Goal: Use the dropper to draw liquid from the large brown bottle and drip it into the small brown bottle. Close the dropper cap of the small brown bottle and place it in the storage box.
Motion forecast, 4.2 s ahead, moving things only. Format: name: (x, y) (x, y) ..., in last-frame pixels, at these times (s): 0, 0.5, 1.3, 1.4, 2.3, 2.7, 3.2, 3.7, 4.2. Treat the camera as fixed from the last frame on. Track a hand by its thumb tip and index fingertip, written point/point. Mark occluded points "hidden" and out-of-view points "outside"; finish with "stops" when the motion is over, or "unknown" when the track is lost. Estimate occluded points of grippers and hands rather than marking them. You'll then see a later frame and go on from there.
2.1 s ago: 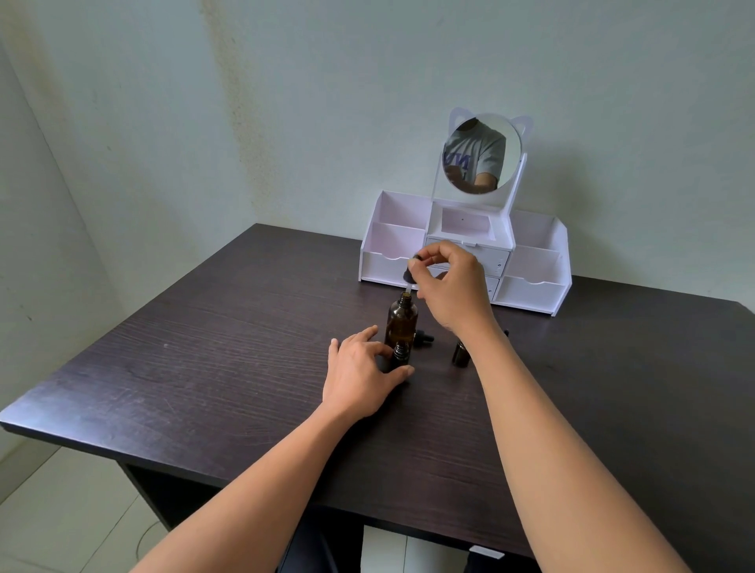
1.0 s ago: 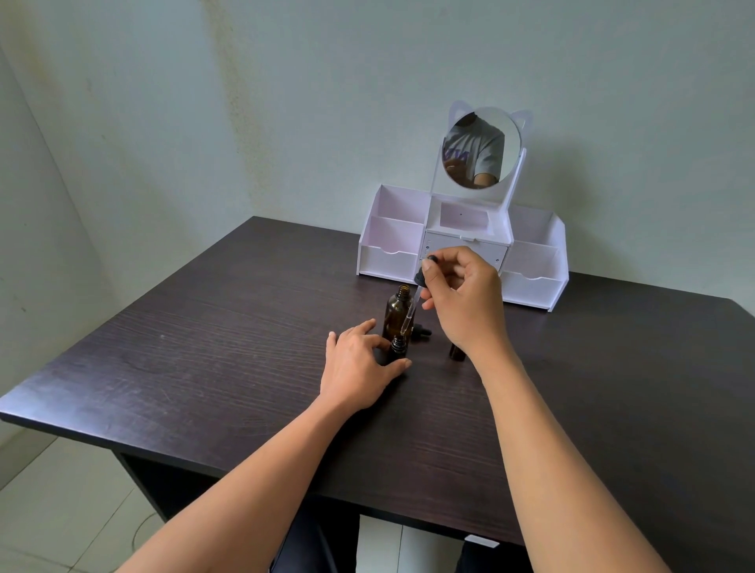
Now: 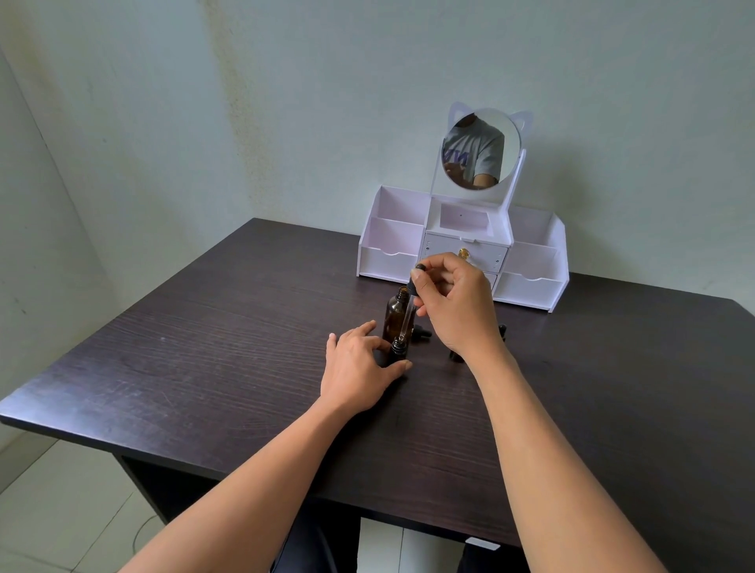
large glass dropper with black cap: (415, 287) (416, 291) (426, 244) (422, 249) (403, 290) stops
small black dropper cap: (419, 334) (419, 334) (419, 334) (419, 334) (419, 334) (416, 336) (424, 314) (434, 290) (418, 286)
right hand: (416, 270)/(416, 270) (409, 278)/(417, 274) (419, 235)/(432, 224) (414, 240)/(427, 229) (423, 323)/(419, 307) (425, 343)/(424, 316) (419, 353)/(420, 325) (443, 286)/(440, 284) (426, 273)/(413, 261)

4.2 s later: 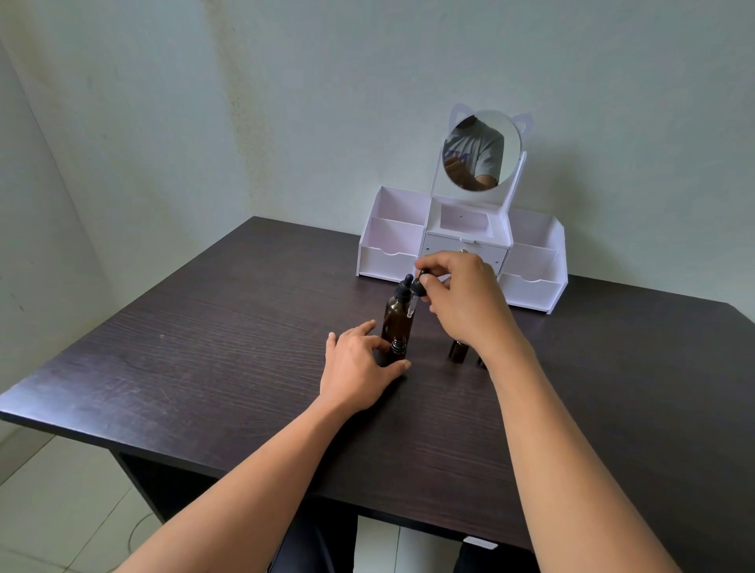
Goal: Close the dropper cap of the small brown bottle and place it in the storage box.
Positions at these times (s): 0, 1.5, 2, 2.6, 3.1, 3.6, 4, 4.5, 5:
small black dropper cap: (419, 286) (403, 333) stops
right hand: (427, 273)/(414, 261) (394, 329)/(402, 332) (388, 322)/(407, 320) (395, 333)/(388, 321) (385, 320)/(397, 313) (393, 336)/(393, 326) (387, 326)/(412, 313) (398, 342)/(393, 332) (392, 332)/(408, 326)

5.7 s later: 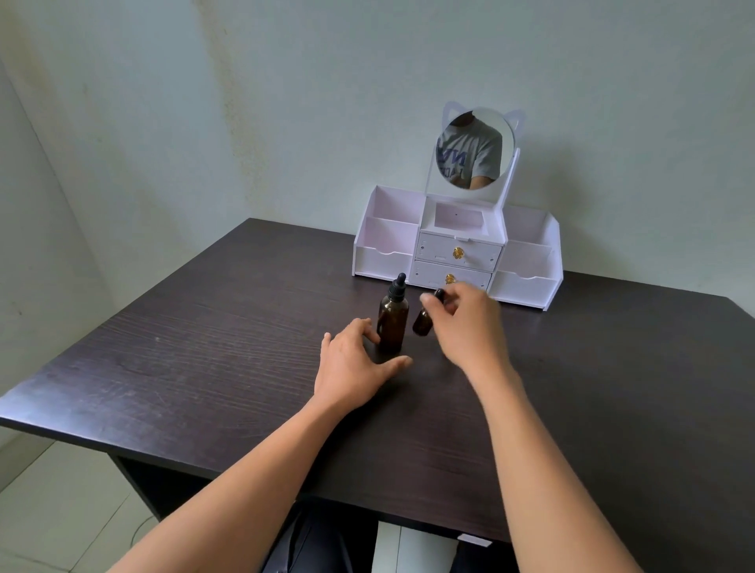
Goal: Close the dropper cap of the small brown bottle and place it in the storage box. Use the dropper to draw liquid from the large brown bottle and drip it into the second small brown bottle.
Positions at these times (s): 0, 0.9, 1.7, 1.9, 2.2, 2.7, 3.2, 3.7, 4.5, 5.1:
small brown glass bottle: (423, 323) (478, 212) (482, 229) stops
small black dropper cap: (438, 298) (489, 197) (487, 217) (485, 221) stops
small brown glass bottle: (454, 345) (454, 345) (454, 345) (454, 345) (454, 345) (454, 345) (455, 347) (413, 349) (381, 359) (382, 357)
small black dropper cap: (460, 325) (460, 325) (460, 325) (460, 325) (460, 325) (460, 325) (462, 326) (418, 328) (387, 337) (385, 339)
left hand: (408, 356)/(375, 339) (403, 338)/(378, 317) (403, 339)/(377, 315) (404, 339)/(377, 314) (404, 339)/(377, 314) (403, 339)/(377, 316) (403, 341)/(375, 315) (411, 359)/(370, 322) (396, 360)/(380, 357) (401, 357)/(382, 355)
right hand: (425, 291)/(432, 301) (491, 195)/(489, 190) (491, 216)/(483, 212) (489, 221)/(481, 216) (491, 224)/(483, 213) (494, 213)/(493, 203) (450, 328)/(449, 309) (405, 326)/(412, 316) (374, 338)/(381, 331) (391, 336)/(374, 321)

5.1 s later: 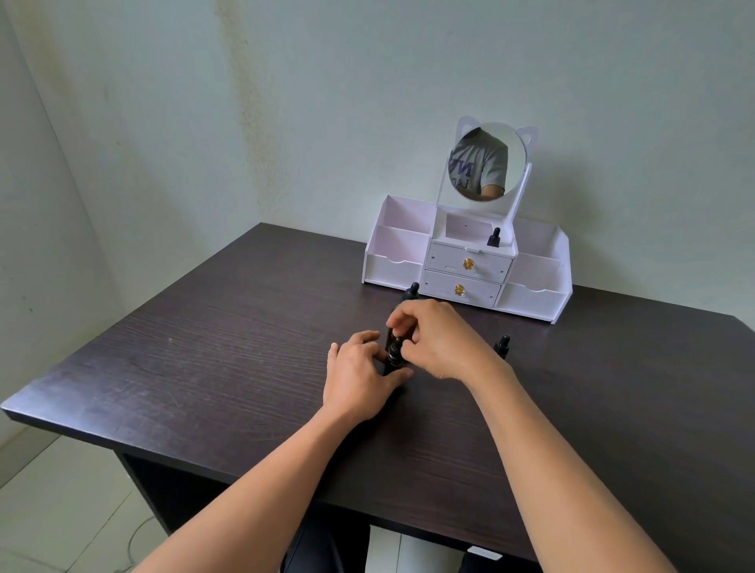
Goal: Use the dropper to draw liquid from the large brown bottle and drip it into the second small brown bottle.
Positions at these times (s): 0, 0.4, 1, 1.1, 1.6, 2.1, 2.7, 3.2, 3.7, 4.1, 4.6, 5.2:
small black dropper cap: (398, 347) (399, 344) (404, 336) (417, 326) (432, 348) (432, 355) stops
right hand: (403, 345)/(386, 329) (397, 347)/(389, 328) (403, 325)/(400, 320) (421, 315)/(422, 314) (437, 350)/(436, 345) (437, 340)/(442, 333) (414, 281)/(415, 287) stops

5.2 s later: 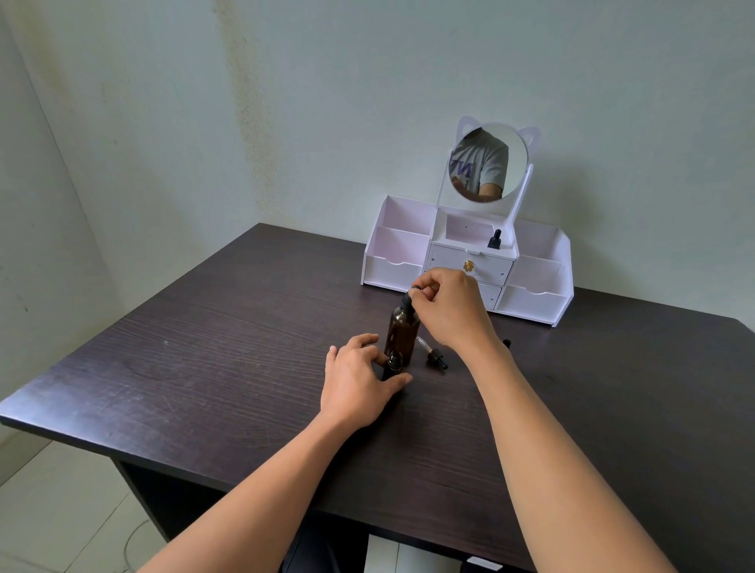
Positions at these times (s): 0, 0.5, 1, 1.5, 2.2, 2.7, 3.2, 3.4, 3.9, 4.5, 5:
large glass dropper with black cap: (408, 302) (409, 302) (410, 299) (408, 302) (426, 262) (444, 256) (424, 295) (422, 297) (417, 300) stops
right hand: (416, 288)/(413, 287) (417, 289)/(413, 290) (409, 287)/(414, 285) (414, 286)/(416, 292) (434, 247)/(432, 244) (456, 240)/(454, 241) (432, 278)/(431, 282) (429, 280)/(428, 282) (424, 284)/(424, 287) (421, 287)/(420, 291) (410, 297)/(415, 292)

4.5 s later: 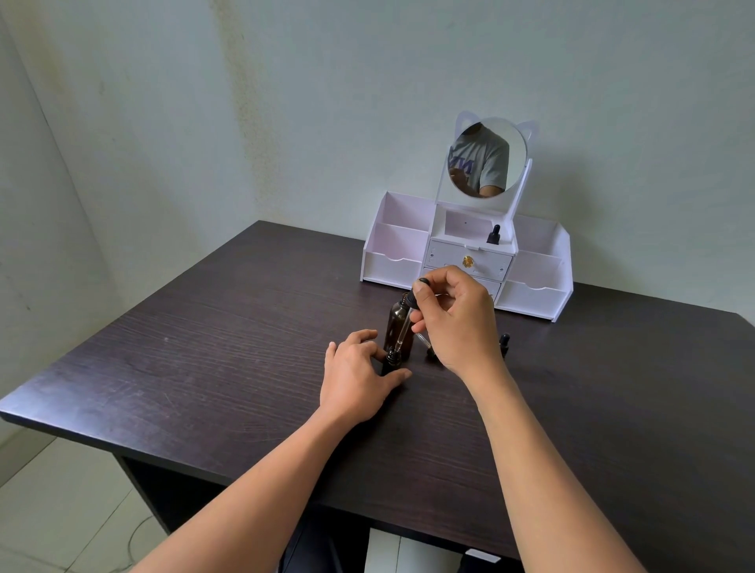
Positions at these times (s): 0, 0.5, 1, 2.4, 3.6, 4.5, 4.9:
large glass dropper with black cap: (413, 299) (414, 300) (413, 304) (420, 270) (412, 285) (409, 292) (408, 294)
right hand: (419, 282)/(418, 286) (408, 292)/(413, 288) (411, 293)/(415, 291) (426, 256)/(424, 248) (411, 270)/(412, 270) (408, 276)/(410, 276) (407, 278)/(409, 276)

